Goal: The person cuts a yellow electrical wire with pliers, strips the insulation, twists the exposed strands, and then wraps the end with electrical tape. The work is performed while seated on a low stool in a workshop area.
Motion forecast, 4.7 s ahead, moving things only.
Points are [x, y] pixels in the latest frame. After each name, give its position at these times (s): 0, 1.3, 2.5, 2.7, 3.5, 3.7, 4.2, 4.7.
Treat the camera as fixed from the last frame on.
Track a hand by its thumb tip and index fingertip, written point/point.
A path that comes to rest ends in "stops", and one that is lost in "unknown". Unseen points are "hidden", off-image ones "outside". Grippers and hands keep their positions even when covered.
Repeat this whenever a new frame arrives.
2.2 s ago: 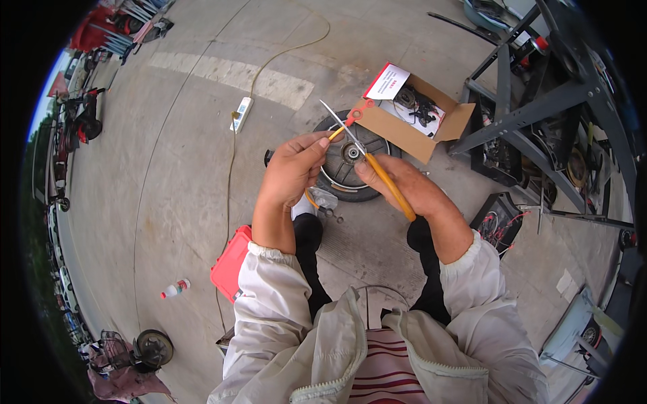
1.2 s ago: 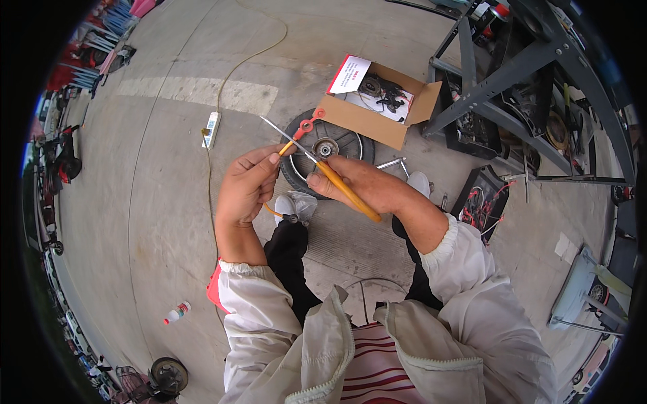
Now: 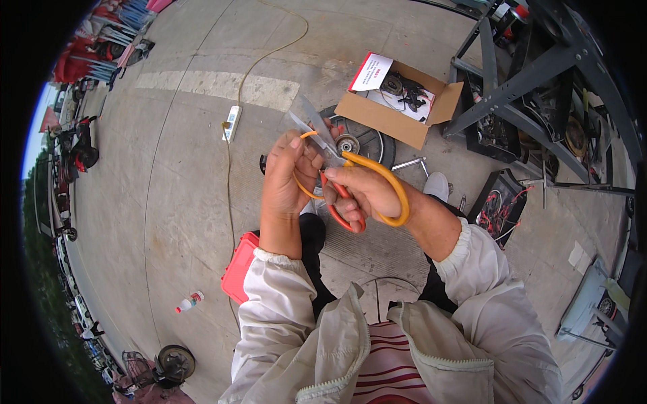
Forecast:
scissors with orange and red handles: [339, 164] [323, 184] [338, 158] [344, 154] [319, 176] [326, 169] [308, 193] [316, 191]
short yellow wire: [297, 180] [253, 165] [304, 139] [273, 139] [242, 153] [256, 152] [268, 173] [294, 152]
red ring terminal connector: [336, 130] [270, 113] [288, 116] [224, 148] [351, 139] stops
left hand: [294, 139]/[305, 147] [222, 141]/[234, 146] [312, 144]/[305, 127] [235, 138]/[228, 130] [247, 141]/[287, 119] [228, 146]/[257, 121] [256, 144]/[280, 128] [277, 153]/[300, 146]
right hand: [330, 169]/[337, 200] [312, 197]/[330, 204] [323, 166]/[342, 181] [330, 161]/[340, 186] [337, 153]/[325, 214] [325, 163]/[327, 206] [313, 185]/[319, 230] [304, 208]/[327, 207]

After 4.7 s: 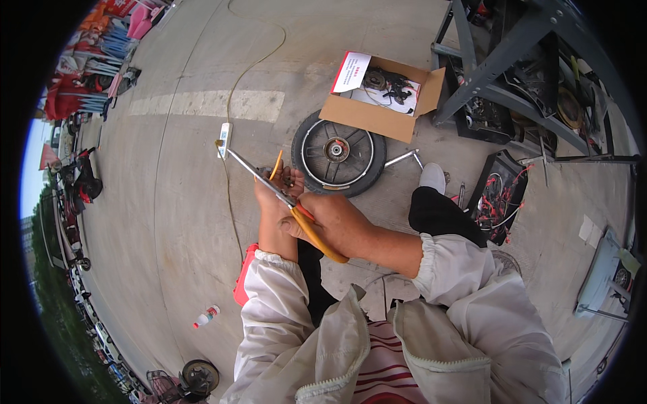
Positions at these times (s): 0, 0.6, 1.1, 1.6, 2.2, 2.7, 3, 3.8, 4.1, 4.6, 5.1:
scissors with orange and red handles: [293, 207] [336, 186] [376, 185] [370, 139] [312, 178] [284, 169] [282, 167] [294, 164] [295, 165] [301, 162] [300, 170]
short yellow wire: [277, 167] [308, 132] [331, 146] [345, 78] [292, 153] [263, 159] [270, 149] [280, 154] [279, 155] [280, 152] [276, 162]
left hand: [262, 170]/[283, 160] [318, 129]/[318, 135] [337, 145]/[335, 148] [338, 83]/[344, 88] [282, 163]/[289, 157] [267, 160]/[268, 165] [265, 161]/[269, 154] [272, 163]/[275, 156] [275, 164]/[279, 161] [294, 162]/[282, 167] [303, 159]/[282, 179]
right hand: [282, 226]/[308, 220] [328, 225]/[355, 195] [357, 211]/[373, 181] [341, 176]/[369, 162] [308, 204]/[332, 167] [293, 184]/[311, 162] [289, 182]/[309, 153] [300, 179]/[317, 143] [303, 181]/[318, 145] [299, 178]/[326, 153] [298, 189]/[323, 183]

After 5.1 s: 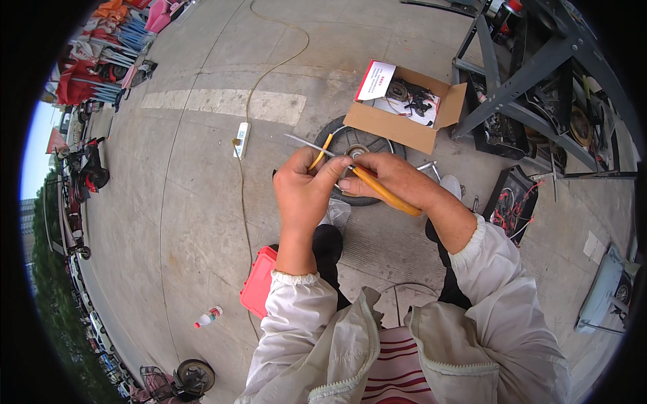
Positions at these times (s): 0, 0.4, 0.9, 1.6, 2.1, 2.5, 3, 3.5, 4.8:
scissors with orange and red handles: [350, 167] [354, 165] [358, 156] [405, 105] [381, 221] [386, 235] stops
short yellow wire: [317, 159] [320, 160] [321, 159] [318, 183] [316, 200] [337, 219] [345, 211] [346, 214] hidden
left hand: [346, 157]/[322, 176] [348, 155]/[326, 175] [345, 144]/[323, 177] [289, 139]/[299, 138] [296, 140]/[299, 135] [338, 149]/[341, 147] [333, 145]/[337, 145] [339, 146]/[344, 147] [341, 149]/[339, 149]
right hand: [340, 186]/[359, 184] [342, 184]/[359, 187] [346, 169]/[362, 176] [391, 98]/[389, 129] [387, 218]/[393, 208] [343, 139]/[342, 137] [349, 139]/[349, 140] [347, 143]/[347, 142] [352, 149]/[355, 142]

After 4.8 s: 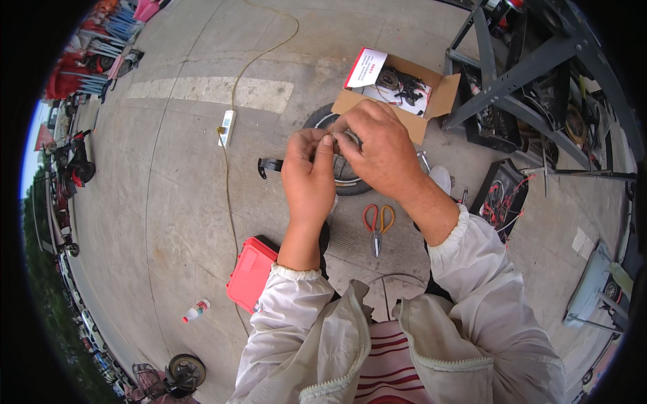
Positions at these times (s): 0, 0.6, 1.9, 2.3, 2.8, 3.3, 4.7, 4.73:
short yellow wire: hidden [340, 137] [328, 186] [325, 195] [332, 202] [330, 205] [318, 199] [314, 191]
left hand: [330, 136]/[328, 136] [338, 144]/[341, 145] [322, 140]/[335, 137] [317, 135]/[328, 139] [330, 139]/[342, 139] [333, 141]/[335, 145] [311, 142]/[315, 144] [301, 139]/[307, 141]
right hand: [342, 136]/[345, 129] [355, 119]/[362, 115] [347, 133]/[348, 132] [343, 137]/[345, 137] [342, 139]/[346, 137] [341, 131]/[343, 124] [412, 70]/[413, 68] [412, 71]/[412, 68]

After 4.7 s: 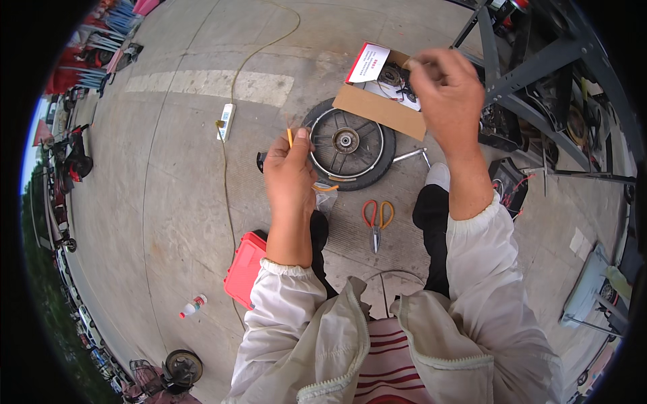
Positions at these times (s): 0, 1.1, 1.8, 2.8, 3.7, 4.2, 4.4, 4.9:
short yellow wire: [315, 185] [310, 148] [323, 151] [323, 182] [309, 150] [313, 152] stops
left hand: [303, 132]/[309, 134] [329, 134]/[336, 136] [343, 142]/[349, 146] [317, 131]/[325, 133] [328, 135]/[334, 143] [335, 139]/[340, 141] [341, 144]/[348, 143] [336, 145]/[342, 150]
right hand: [418, 65]/[418, 62] [331, 128]/[321, 105] [337, 124]/[341, 116] [334, 129]/[338, 120] [331, 132]/[319, 112] [333, 132]/[336, 125] [334, 131]/[338, 124] [366, 92]/[365, 84]

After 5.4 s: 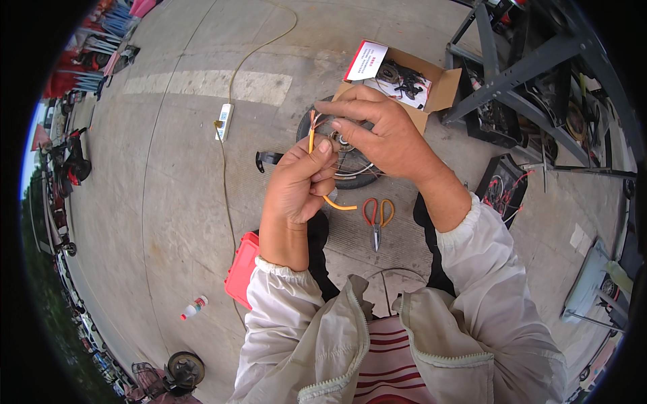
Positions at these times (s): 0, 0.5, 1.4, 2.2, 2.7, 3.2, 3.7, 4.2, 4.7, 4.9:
short yellow wire: [326, 198] [327, 201] [287, 161] [303, 153] [325, 205] [331, 208] [326, 205] [325, 162] [320, 160] [317, 158]
left hand: [324, 140]/[331, 148] [338, 148]/[342, 153] [288, 130]/[294, 134] [321, 139]/[322, 146] [319, 153]/[323, 161] [333, 159]/[340, 163] [334, 155]/[343, 155] [343, 163]/[347, 166] [333, 156]/[337, 163] [331, 156]/[335, 162]
right hand: [339, 125]/[323, 111] [341, 130]/[343, 122] [399, 74]/[400, 69] [337, 128]/[338, 119] [327, 139]/[315, 123] [328, 140]/[326, 133] [337, 143]/[338, 134] [350, 120]/[356, 114] [335, 143]/[332, 132] [337, 141]/[339, 137]

